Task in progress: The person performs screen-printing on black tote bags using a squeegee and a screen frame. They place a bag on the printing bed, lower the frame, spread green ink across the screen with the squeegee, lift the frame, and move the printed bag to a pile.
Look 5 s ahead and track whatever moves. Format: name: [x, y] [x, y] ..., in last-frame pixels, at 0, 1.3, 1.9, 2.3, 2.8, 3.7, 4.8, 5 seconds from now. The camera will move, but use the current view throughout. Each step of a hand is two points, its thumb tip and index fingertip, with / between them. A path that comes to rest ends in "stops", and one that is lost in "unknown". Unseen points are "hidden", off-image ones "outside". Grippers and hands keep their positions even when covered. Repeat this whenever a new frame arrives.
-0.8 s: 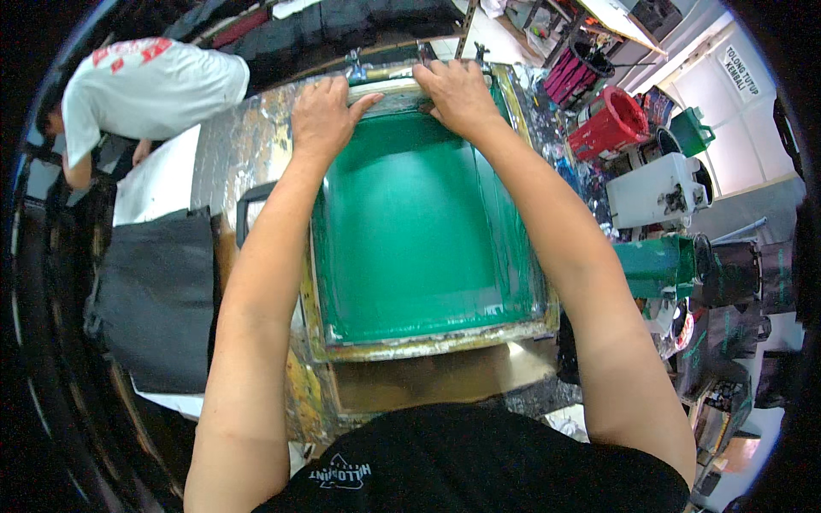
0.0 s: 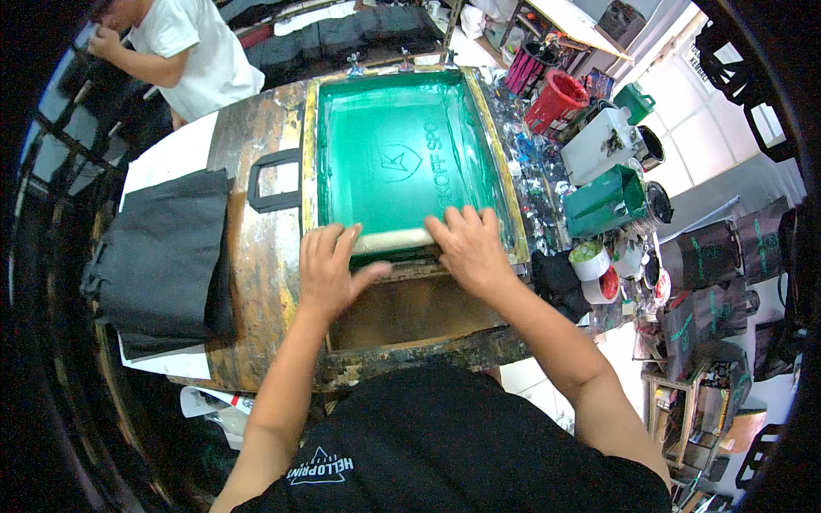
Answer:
wooden squeegee: [393, 241] [339, 1] outside outside [351, 2] outside [381, 184] [395, 184]
screen-printing frame with green ink: [404, 167] [395, 55] [377, 40] [380, 37] [403, 58] [410, 39] [393, 149] [400, 159]
black tote bag: [272, 181] [401, 165] [222, 214] [143, 114] [143, 114] hidden hidden hidden
black tote bag: [164, 256] [164, 256] [164, 256] [158, 258] [157, 254] [347, 188] [270, 178] [270, 178]
left hand: [383, 269]/[348, 233] [298, 216]/[286, 194] [112, 220]/[91, 215] [221, 258]/[207, 262] [186, 263]/[180, 272] [419, 238]/[410, 204] [347, 267]/[301, 225] [356, 283]/[300, 241]
right hand: [444, 249]/[432, 224] outside outside outside outside outside [449, 195]/[443, 150] [452, 211]/[447, 167]

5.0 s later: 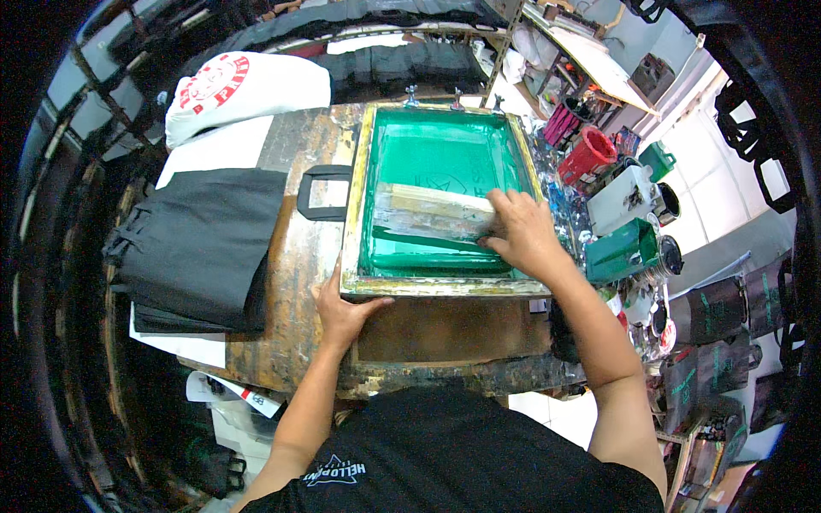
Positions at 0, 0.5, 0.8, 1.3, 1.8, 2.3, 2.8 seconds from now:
wooden squeegee: [440, 214] [422, 208] [427, 129] [427, 113] [430, 143] [436, 273] [435, 280]
screen-printing frame with green ink: [445, 192] [441, 202] [444, 211] [451, 198] stops
left hand: [389, 300]/[342, 253] [387, 319]/[339, 267] [385, 324]/[342, 276] [407, 169]/[373, 122] [421, 149]/[392, 143] [432, 281]/[397, 274] [366, 313]/[339, 280]
right hand: [488, 245]/[489, 205] [471, 222]/[465, 191] [460, 139]/[455, 113] [455, 123]/[450, 98] [455, 158]/[455, 136] [481, 279]/[474, 261] [478, 289]/[466, 266]

